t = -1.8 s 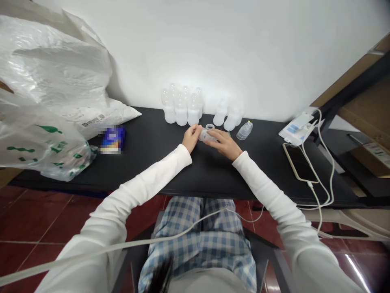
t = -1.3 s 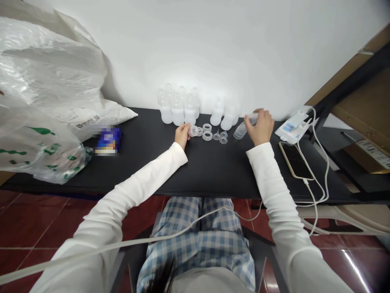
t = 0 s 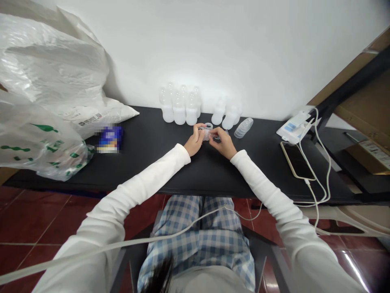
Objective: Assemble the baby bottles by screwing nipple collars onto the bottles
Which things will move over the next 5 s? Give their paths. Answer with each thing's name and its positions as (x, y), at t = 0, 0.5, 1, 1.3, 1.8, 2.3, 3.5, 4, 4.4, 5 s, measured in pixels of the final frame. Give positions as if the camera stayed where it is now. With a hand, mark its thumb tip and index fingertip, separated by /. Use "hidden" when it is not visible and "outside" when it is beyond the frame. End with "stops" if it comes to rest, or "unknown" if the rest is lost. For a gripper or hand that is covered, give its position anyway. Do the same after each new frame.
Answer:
frosted baby bottle: (167, 111) (167, 111) (167, 111) (167, 110) (158, 107) (204, 127) (185, 120) (187, 120) (187, 121) (198, 132)
white collar ring: (205, 134) (194, 132) (196, 138) stops
clear silicone nipple: (210, 135) (217, 139) stops
clear dome cap: (163, 93) (163, 93) (163, 93) (164, 93) (149, 94) (229, 121) (249, 118) (246, 119) stops
white collar ring: (165, 100) (165, 100) (165, 100) (166, 101) (153, 99) (220, 122) (201, 116) (202, 116) (202, 117) (217, 133)
clear silicone nipple: hidden hidden hidden hidden hidden (226, 122) (208, 115) (209, 115) (209, 116) (224, 133)
left hand: (207, 130)/(205, 129) (196, 129)/(190, 128) (186, 127)/(184, 123) (172, 124)/(157, 109) (164, 114)/(155, 113) (195, 135)/(200, 124) (171, 108)/(183, 123) (172, 109)/(183, 124) (174, 110)/(183, 125) (192, 132)/(197, 124)
right hand: (209, 137)/(208, 135) (215, 139)/(213, 137) (215, 139)/(214, 138) (216, 135)/(214, 131) (227, 126)/(223, 126) (240, 123)/(231, 117) (242, 120)/(250, 107) (241, 120)/(246, 109) (240, 120)/(251, 112) (220, 134)/(216, 129)

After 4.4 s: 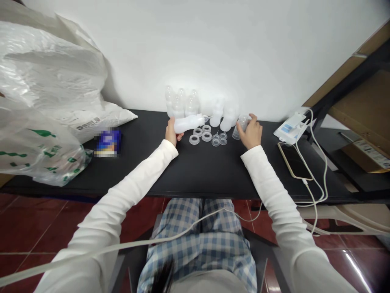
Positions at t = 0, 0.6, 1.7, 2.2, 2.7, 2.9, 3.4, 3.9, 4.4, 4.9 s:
frosted baby bottle: (185, 124) (197, 134) (194, 133) (195, 134) (198, 134) (196, 134) (196, 133) (189, 113) (210, 111) (211, 111)
white collar ring: (200, 120) (215, 135) (210, 136) (212, 137) (213, 135) (213, 137) (213, 136) (231, 122) (235, 126) (239, 127)
clear silicone nipple: (207, 118) (222, 135) (217, 138) (219, 140) (219, 139) (219, 139) (220, 139) (235, 130) (239, 130) (243, 129)
left hand: (172, 113)/(182, 127) (191, 135)/(195, 126) (186, 128)/(191, 126) (184, 128)/(193, 128) (185, 122)/(194, 131) (184, 123)/(192, 130) (182, 123)/(189, 128) (185, 119)/(182, 119) (213, 120)/(206, 113) (214, 120)/(207, 113)
right hand: (237, 121)/(248, 113) (218, 136)/(214, 131) (209, 141)/(206, 131) (209, 143)/(209, 128) (217, 137)/(208, 133) (213, 140)/(210, 127) (212, 140)/(210, 129) (225, 129)/(233, 114) (229, 127)/(243, 115) (233, 124)/(243, 117)

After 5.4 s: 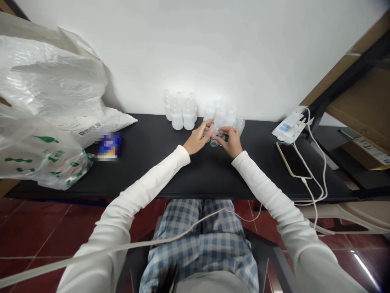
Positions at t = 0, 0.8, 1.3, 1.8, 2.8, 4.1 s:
frosted baby bottle: (177, 119) (177, 119) (177, 119) (177, 119) (177, 119) (199, 136)
white collar ring: (215, 130) (204, 137) (201, 139) (175, 131) (180, 139) (180, 139)
clear silicone nipple: (220, 133) (209, 138) (207, 140) (218, 126) (213, 131) hidden
clear dome cap: (175, 103) (175, 103) (175, 103) (175, 103) (175, 103) (222, 136)
white collar ring: (176, 111) (176, 111) (176, 111) (176, 111) (176, 111) (216, 137)
left hand: (213, 130)/(214, 121) (204, 130)/(208, 137) (203, 130)/(201, 142) (177, 126)/(173, 128) (181, 128)/(172, 120) (197, 144)/(198, 130)
right hand: (213, 136)/(217, 129) (208, 141)/(206, 139) (207, 143)/(203, 142) (218, 129)/(217, 125) (212, 118)/(211, 121) (222, 125)/(213, 130)

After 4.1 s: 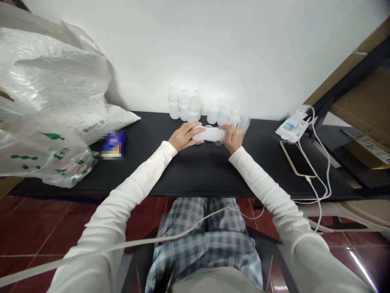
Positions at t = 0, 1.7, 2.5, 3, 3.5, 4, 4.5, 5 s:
frosted baby bottle: (206, 134) (184, 119) (204, 110) (207, 109) (215, 115) stops
clear dome cap: (228, 134) (237, 120) (259, 114) (257, 115) (218, 133) (226, 130) (223, 133) (219, 136)
white collar ring: (222, 135) (233, 118) (257, 111) (254, 112) (213, 133) (220, 130) (217, 132) (213, 135)
left hand: (203, 142)/(203, 128) (195, 124)/(186, 114) (212, 119)/(200, 109) (213, 120)/(208, 111) (211, 130)/(214, 129) (217, 134)/(215, 134) (218, 133)/(211, 140) (214, 133)/(208, 135)
right hand: (229, 123)/(218, 128) (226, 121)/(235, 109) (255, 114)/(259, 106) (257, 116)/(257, 105) (215, 129)/(215, 129) (229, 124)/(225, 128) (227, 123)/(225, 133) (211, 133)/(217, 135)

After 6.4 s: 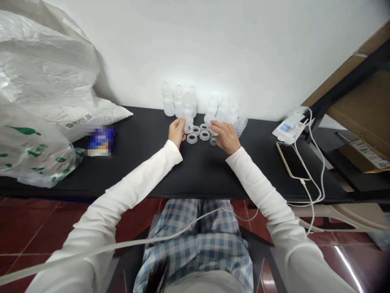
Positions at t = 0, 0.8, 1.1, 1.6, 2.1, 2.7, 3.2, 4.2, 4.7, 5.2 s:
clear dome cap: (213, 128) (233, 130) (234, 129) (241, 130) (241, 138) (244, 136) stops
white collar ring: (188, 128) (183, 126) (184, 127) (184, 127) (185, 128) (189, 126) (205, 129) (186, 124) (182, 130) (184, 131)
clear silicone nipple: (190, 128) (184, 127) (185, 127) (185, 128) (187, 129) (192, 127) (209, 131) (222, 133) (232, 136) (229, 141)
left hand: (187, 116)/(182, 127) (180, 115)/(176, 126) (182, 115)/(177, 127) (182, 115)/(177, 127) (185, 116)/(179, 128) (189, 119)/(185, 128) (205, 136)/(202, 134) (188, 120)/(183, 122) (184, 131)/(176, 128) (183, 125)/(178, 122)
right hand: (212, 131)/(205, 125) (227, 134)/(229, 126) (231, 133)/(231, 124) (236, 133)/(236, 126) (230, 141)/(243, 130) (241, 127)/(251, 123) (209, 135)/(208, 129) (220, 136)/(219, 130) (232, 139)/(231, 135) (233, 130)/(230, 125)

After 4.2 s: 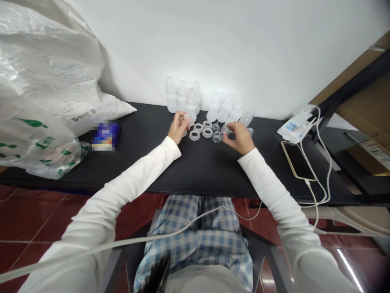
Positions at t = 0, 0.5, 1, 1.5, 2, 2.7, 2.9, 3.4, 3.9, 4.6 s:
frosted baby bottle: (191, 110) (191, 110) (191, 110) (191, 110) (191, 110) (210, 126) (210, 130) (199, 126) (194, 124) (185, 102)
clear silicone nipple: (226, 130) (236, 134) (233, 138) hidden hidden hidden hidden hidden hidden hidden
capped nipple collar: (191, 96) (191, 96) (191, 96) (191, 96) (191, 97) (228, 127) (227, 132) (219, 131) (216, 130) (237, 122)
left hand: (192, 117)/(186, 119) (187, 128)/(179, 125) (186, 122)/(181, 119) (187, 121)/(182, 116) (193, 119)/(187, 114) (203, 133)/(207, 125) (205, 139)/(207, 125) (187, 112)/(195, 123) (182, 109)/(190, 120) (173, 100)/(181, 109)
right hand: (224, 133)/(222, 128) (236, 137)/(235, 133) (238, 127)/(234, 123) (231, 128)/(228, 126) (222, 133)/(219, 133) (233, 121)/(222, 125) (234, 122)/(222, 128) (215, 134)/(216, 127) (214, 135)/(212, 132) (231, 125)/(234, 121)

